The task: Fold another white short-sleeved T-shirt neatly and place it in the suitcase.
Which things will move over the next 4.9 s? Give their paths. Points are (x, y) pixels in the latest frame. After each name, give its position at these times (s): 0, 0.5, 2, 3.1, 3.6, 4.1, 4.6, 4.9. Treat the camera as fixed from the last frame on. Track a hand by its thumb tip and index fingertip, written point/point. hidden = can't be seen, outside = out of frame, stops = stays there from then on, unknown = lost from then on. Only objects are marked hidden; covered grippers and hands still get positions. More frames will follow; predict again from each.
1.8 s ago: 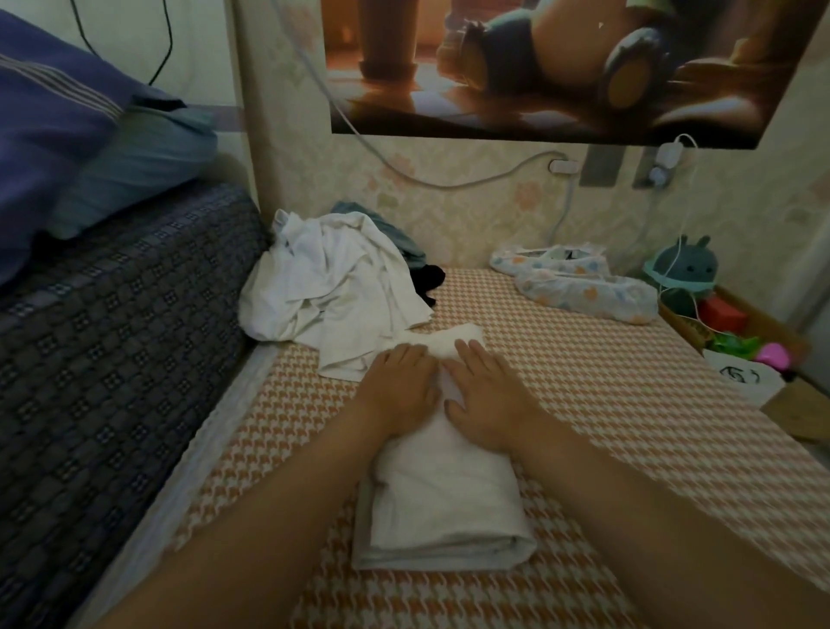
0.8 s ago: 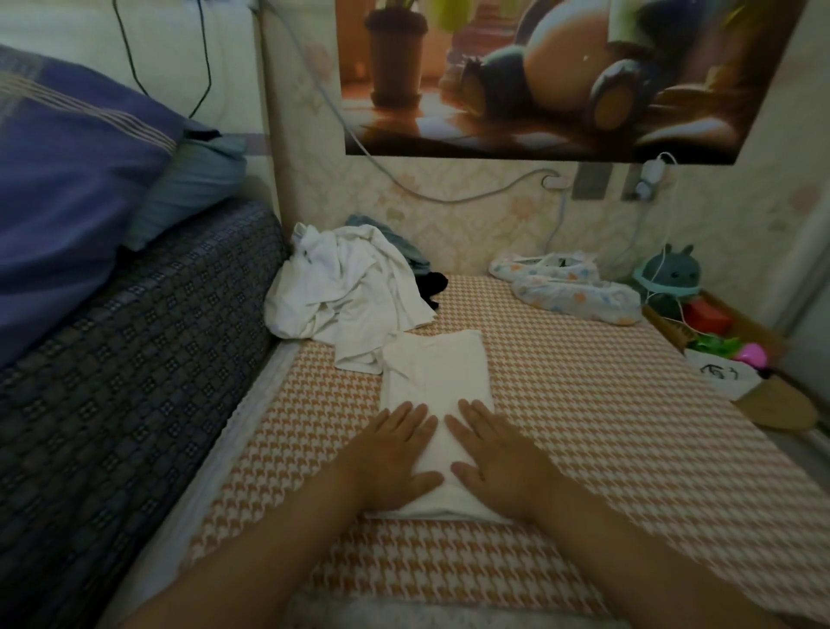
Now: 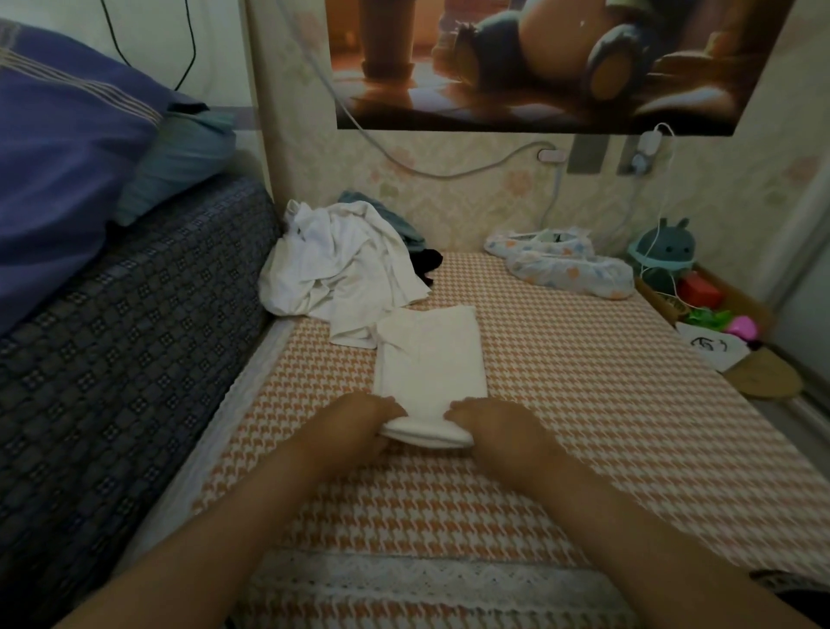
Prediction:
left hand: (392, 436)/(402, 421) (397, 358)/(391, 338) (400, 346)/(380, 347) (372, 366)/(371, 387) (379, 400)/(367, 400) (372, 395)/(368, 349) (422, 365)/(414, 340) (409, 364)/(397, 338)
right hand: (472, 450)/(452, 426) (469, 366)/(488, 388) (483, 348)/(498, 337) (498, 336)/(498, 360) (472, 390)/(481, 375) (492, 385)/(501, 353) (429, 372)/(439, 343) (422, 353)/(419, 336)

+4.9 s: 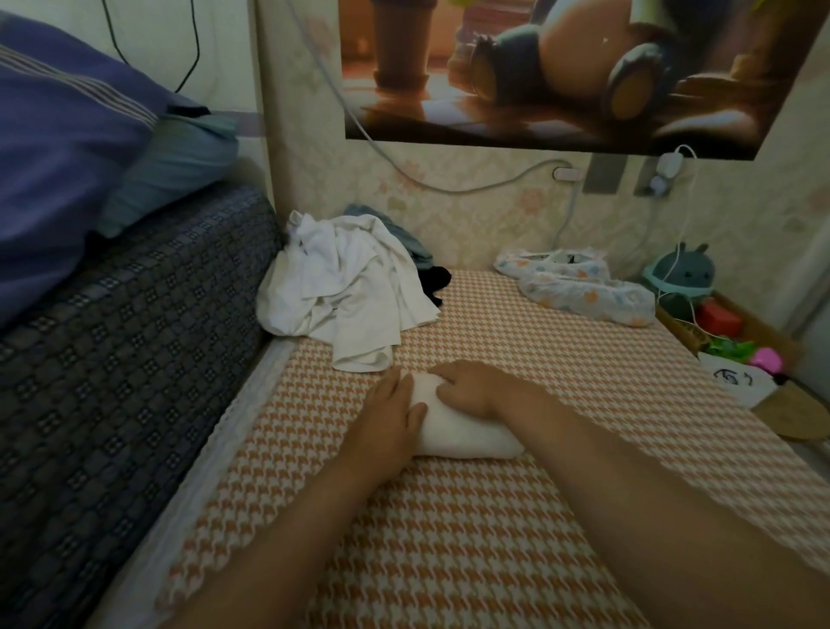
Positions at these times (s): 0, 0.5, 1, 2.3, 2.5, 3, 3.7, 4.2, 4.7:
folded white T-shirt: (447, 421) (445, 477) (591, 507) (754, 531) (737, 530) outside outside outside outside
left hand: (422, 400)/(408, 368) (449, 417)/(434, 401) (554, 461)/(549, 407) (701, 588)/(709, 467) (684, 560)/(692, 454) (816, 548)/(789, 496) outside outside outside
right hand: (435, 386)/(431, 366) (448, 449)/(443, 405) (547, 488)/(536, 435) (764, 552)/(729, 495) (704, 557)/(699, 449) (801, 539)/(785, 477) outside outside outside

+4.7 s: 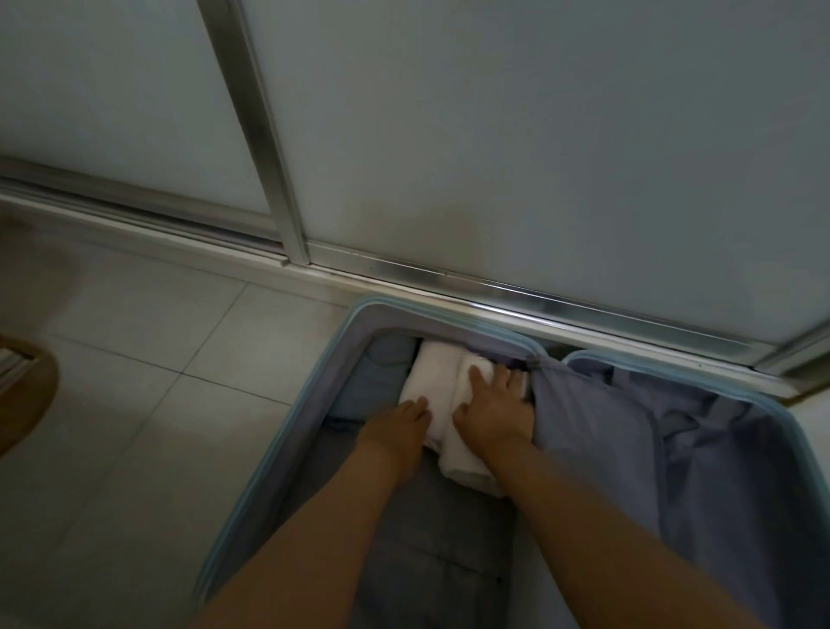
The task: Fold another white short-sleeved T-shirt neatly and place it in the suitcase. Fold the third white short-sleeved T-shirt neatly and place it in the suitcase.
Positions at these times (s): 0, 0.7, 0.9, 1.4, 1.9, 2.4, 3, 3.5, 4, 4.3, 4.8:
folded white T-shirt: (477, 425) (485, 426) (487, 418) (483, 413) (489, 399) hidden hidden hidden hidden hidden hidden
left hand: (416, 442)/(433, 400) (429, 413)/(425, 396) (445, 419)/(454, 369) (437, 424)/(431, 366) (395, 406)/(381, 370) unknown
right hand: (463, 403)/(479, 363) (454, 393)/(462, 352) (452, 405)/(484, 361) (445, 409)/(469, 359) (392, 393)/(410, 351) unknown

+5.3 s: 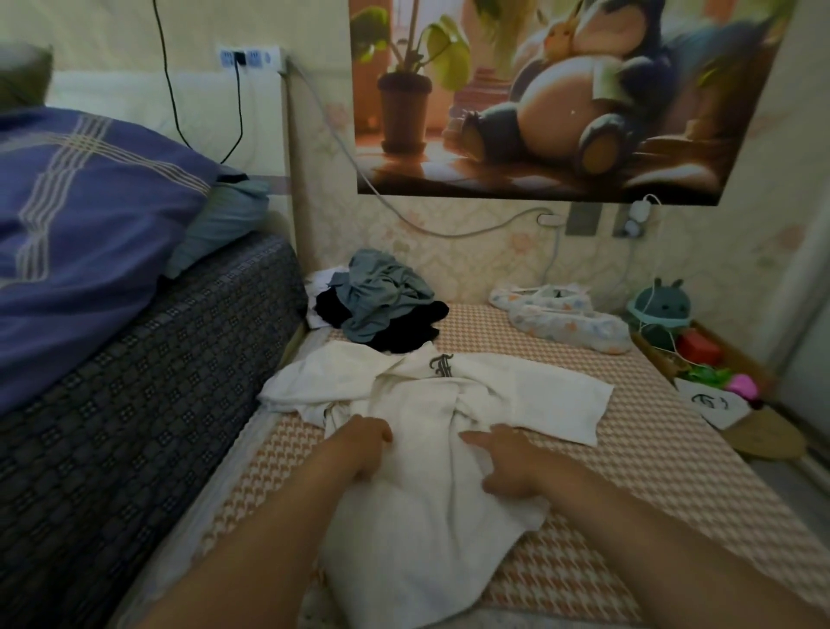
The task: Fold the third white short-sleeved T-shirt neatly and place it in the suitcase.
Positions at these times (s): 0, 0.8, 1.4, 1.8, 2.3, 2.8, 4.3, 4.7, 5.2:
white T-shirt with black logo: (428, 454) (424, 484) (435, 453) (429, 464) (443, 455) (445, 450) (455, 442) (462, 436) (443, 438)
left hand: (371, 467)/(388, 437) (362, 401)/(366, 385) (398, 335)/(396, 304) (351, 389)/(359, 373) (418, 359)/(422, 346) (473, 353)/(456, 335) (388, 347)/(389, 347) (377, 341)/(370, 337) (335, 336)/(335, 321)
right hand: (483, 484)/(464, 434) (457, 383)/(437, 352) (507, 346)/(517, 325) (429, 391)/(429, 362) (516, 370)/(521, 353) (553, 348)/(555, 351) (451, 348)/(462, 343) (429, 351)/(435, 339) (399, 366)/(398, 347)

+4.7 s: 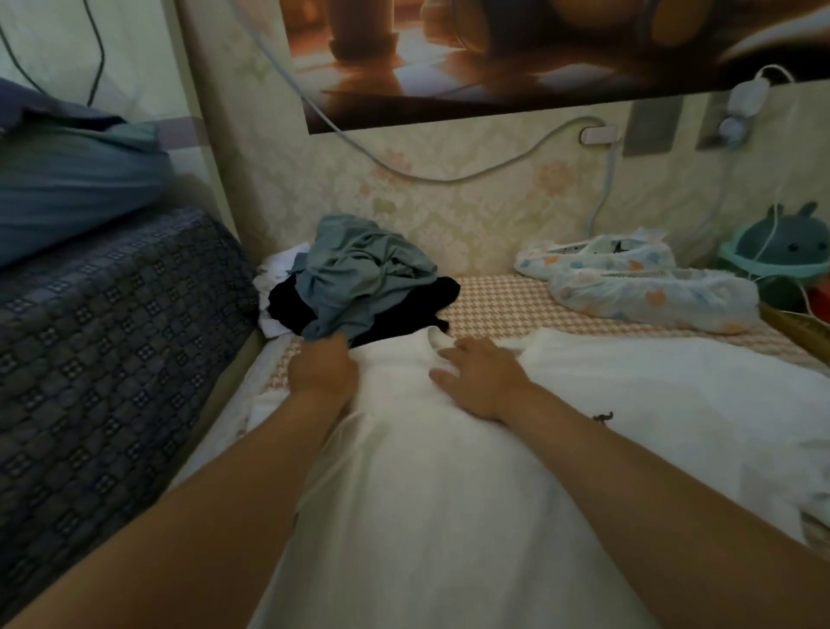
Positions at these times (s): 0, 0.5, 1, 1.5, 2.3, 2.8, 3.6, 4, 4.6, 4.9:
white T-shirt with black logo: (499, 486) (468, 502) (463, 508) (496, 576) outside outside (545, 577) (547, 574) (535, 533) (517, 481)
left hand: (353, 356)/(343, 349) (279, 359)/(280, 334) (350, 436)/(340, 388) (450, 520)/(437, 434) outside outside outside/(471, 620) outside/(490, 615) (418, 477)/(428, 445) (391, 364)/(397, 362)
right hand: (433, 367)/(442, 342) (387, 397)/(385, 364) (390, 398)/(398, 360) (514, 511)/(503, 447) outside outside outside outside (703, 447)/(695, 430) (684, 395)/(660, 377)

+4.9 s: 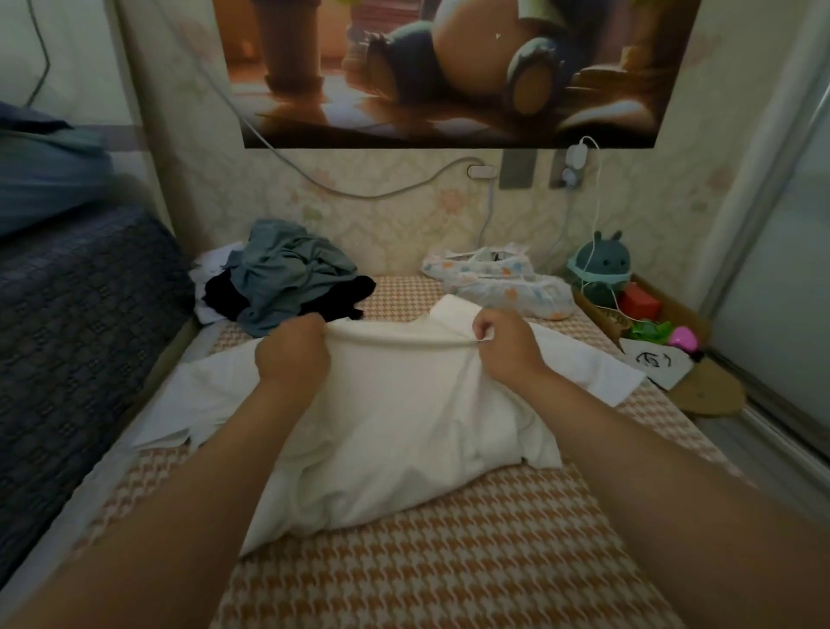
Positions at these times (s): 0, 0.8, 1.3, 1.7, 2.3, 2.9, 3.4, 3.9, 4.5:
white T-shirt with black logo: (396, 409) (390, 405) (395, 407) (388, 407) (391, 412) (383, 416) (370, 478) (370, 472) (366, 446)
left hand: (309, 330)/(315, 330) (469, 498)/(456, 412) (452, 487)/(474, 448) (423, 487)/(432, 457) (160, 426)/(171, 430) (225, 541)/(252, 513) (248, 547)/(274, 516) (250, 415)/(271, 403) (212, 352)/(207, 329)
right hand: (493, 347)/(478, 335) (523, 415)/(546, 424) (578, 422)/(579, 397) (513, 434)/(523, 406) (356, 511)/(311, 448) (403, 494)/(358, 447) (349, 511)/(338, 492) (371, 407)/(361, 372) (394, 344)/(386, 330)

